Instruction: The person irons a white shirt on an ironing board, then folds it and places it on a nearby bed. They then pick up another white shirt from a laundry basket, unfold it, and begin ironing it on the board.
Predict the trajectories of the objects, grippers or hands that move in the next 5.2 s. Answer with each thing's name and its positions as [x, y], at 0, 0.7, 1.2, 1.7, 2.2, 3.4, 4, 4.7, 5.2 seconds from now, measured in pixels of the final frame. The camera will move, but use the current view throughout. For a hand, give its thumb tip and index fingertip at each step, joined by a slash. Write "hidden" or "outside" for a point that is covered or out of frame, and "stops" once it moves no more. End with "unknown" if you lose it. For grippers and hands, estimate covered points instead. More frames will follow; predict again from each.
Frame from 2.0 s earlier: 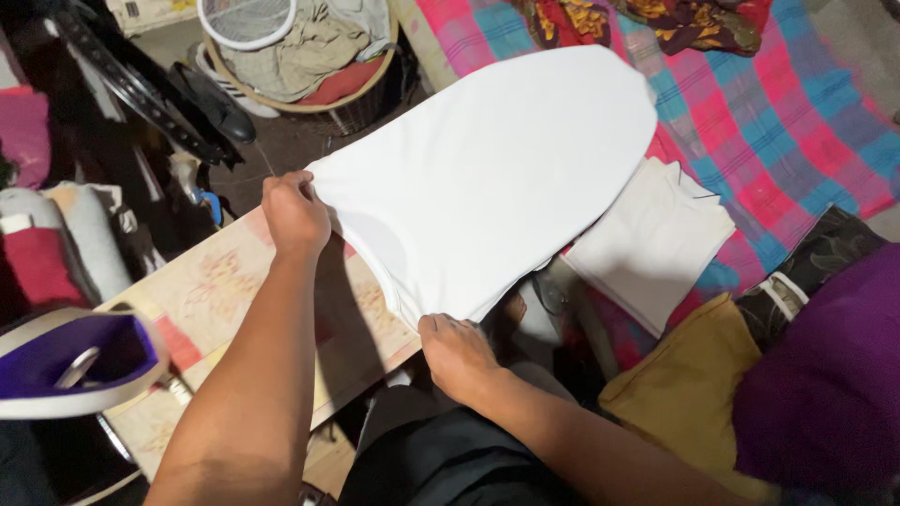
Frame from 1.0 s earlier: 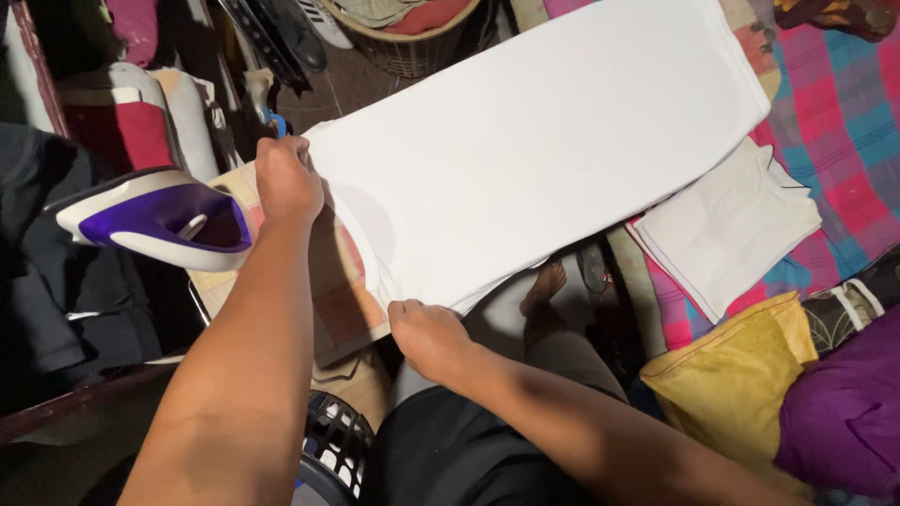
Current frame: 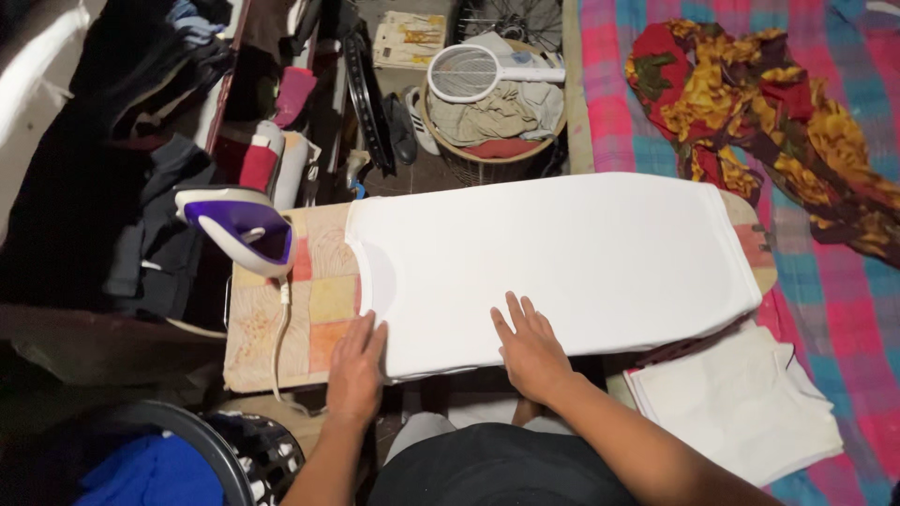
left hand: [368, 354]/[382, 323] [378, 369]/[385, 338] [374, 377]/[376, 343] [378, 372]/[378, 345] [380, 368]/[380, 344] [582, 362]/[584, 360] [555, 348]/[546, 323] [543, 333]/[531, 325] [530, 318]/[518, 308]

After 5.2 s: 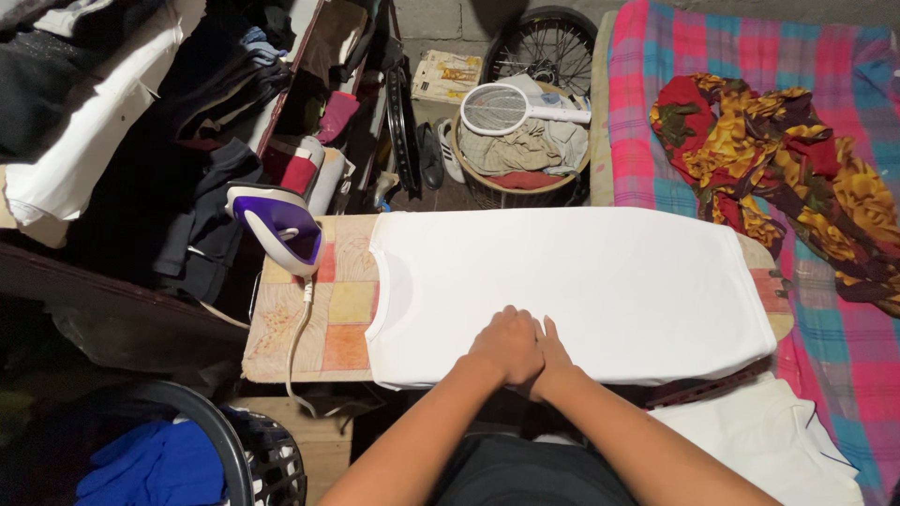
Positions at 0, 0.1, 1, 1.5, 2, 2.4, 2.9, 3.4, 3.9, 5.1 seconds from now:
white shirt: [567, 295] [567, 295] [567, 295] [567, 295] [567, 295] [567, 295] [567, 295] [526, 313] [521, 305] [554, 285]
purple and white iron: [277, 228] [277, 228] [277, 228] [259, 248] [258, 224] stops
left hand: [534, 344]/[523, 335] [535, 352]/[528, 341] [309, 257]/[256, 270] [268, 278]/[243, 265] [265, 283]/[232, 283] [334, 349]/[330, 346] [362, 348]/[350, 346] [363, 345]/[358, 346] [353, 344]/[348, 342] [393, 302]/[391, 295]
right hand: [507, 379]/[501, 343] [510, 378]/[501, 349] [510, 378]/[504, 337] [514, 379]/[511, 342] [512, 379]/[508, 339] [502, 359]/[500, 333] [450, 266]/[451, 262] [391, 230]/[374, 230] [376, 224]/[373, 227] [488, 292]/[485, 289]

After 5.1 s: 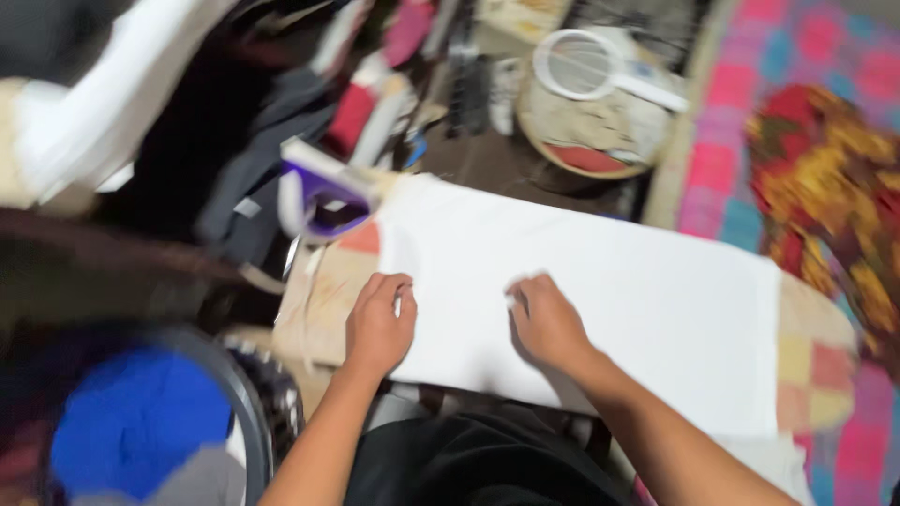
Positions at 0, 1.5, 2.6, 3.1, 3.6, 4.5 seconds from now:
white shirt: [579, 306] [579, 306] [550, 306] [544, 311] [555, 316] [567, 322]
left hand: [407, 294]/[406, 283] [419, 378]/[405, 361] [341, 369]/[321, 352] [332, 373]/[318, 357] [366, 368]/[355, 349] [405, 359]/[394, 332]
right hand: [517, 304]/[513, 297] [737, 448]/[776, 435] [734, 437]/[762, 425] [734, 445]/[754, 433] [709, 410]/[710, 398] [722, 421]/[735, 405]

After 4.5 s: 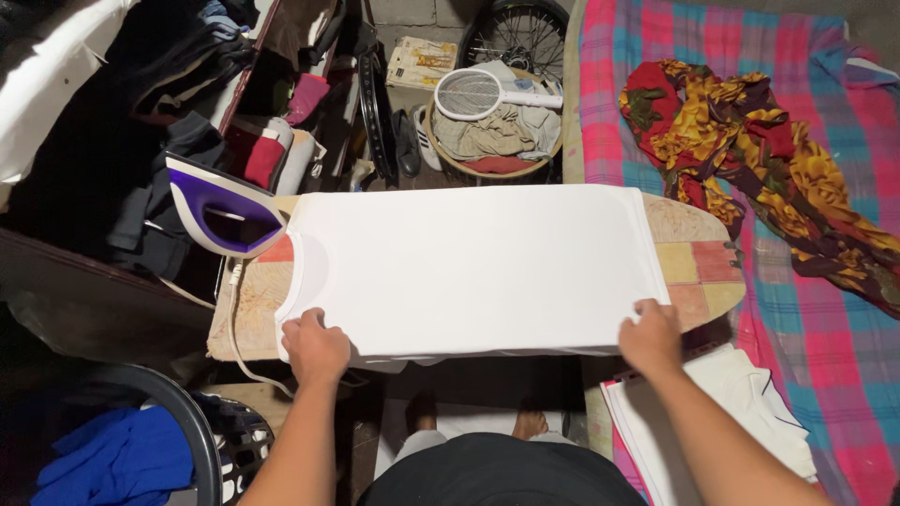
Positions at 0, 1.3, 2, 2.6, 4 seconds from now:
purple and white iron: [226, 209] [226, 209] [226, 209] [226, 209] [249, 191]
left hand: [330, 330]/[319, 313] [444, 339]/[449, 322] [453, 326]/[444, 310] [347, 314]/[330, 306] [248, 211]/[229, 199]
right hand: [630, 321]/[639, 306] [590, 307]/[600, 290] [620, 266]/[626, 251] [586, 273]/[590, 258] [475, 323]/[483, 309]

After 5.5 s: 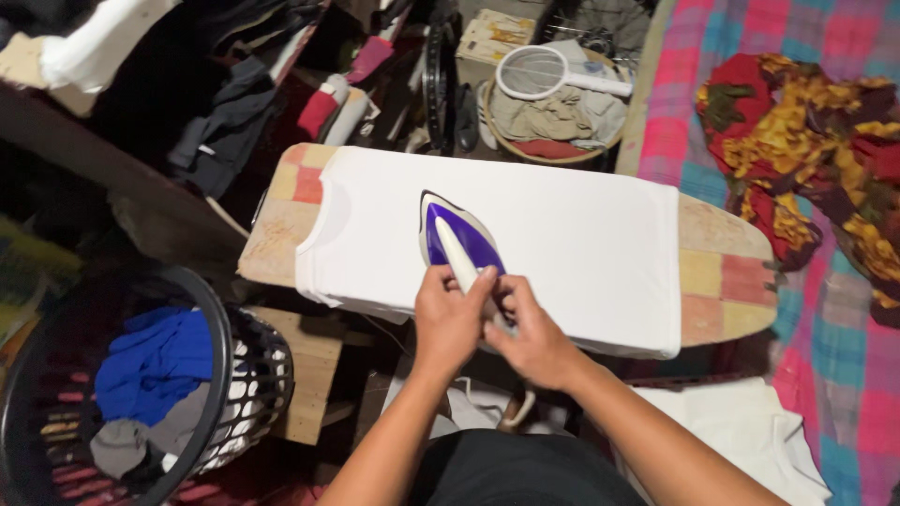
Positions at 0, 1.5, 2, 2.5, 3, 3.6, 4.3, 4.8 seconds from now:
purple and white iron: [460, 246] [503, 310] [482, 314] [445, 317] [382, 311] [375, 307] stops
left hand: [490, 272]/[469, 274] [310, 300]/[309, 284] [307, 308]/[305, 283] [323, 315]/[325, 288] [328, 320]/[326, 284] [325, 318]/[323, 280] stops
right hand: [485, 327]/[492, 290] [496, 301]/[491, 283] [477, 308]/[469, 293] [433, 311]/[427, 294] [363, 303]/[358, 289] [348, 299]/[346, 280] stops

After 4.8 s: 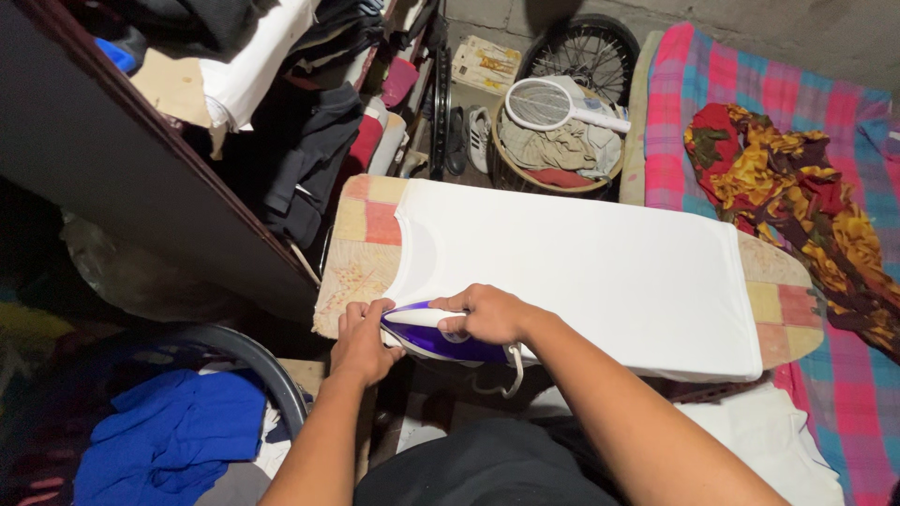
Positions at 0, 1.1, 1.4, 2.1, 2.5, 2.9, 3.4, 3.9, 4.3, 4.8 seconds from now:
purple and white iron: [450, 330] [453, 331] [486, 331] [533, 324] [509, 317] [504, 324] stops
left hand: [402, 355]/[392, 307] [402, 354]/[395, 307] [402, 352]/[394, 306] [408, 351]/[397, 303] [406, 351]/[399, 304] [407, 351]/[398, 305] [408, 351]/[399, 304] [414, 353]/[400, 303] [409, 332]/[399, 303] [401, 330]/[399, 303]
right hand: [442, 326]/[431, 307] [448, 327]/[436, 306] [486, 327]/[474, 307] [538, 313]/[528, 290] [508, 301]/[504, 279] [506, 312]/[506, 288] stops

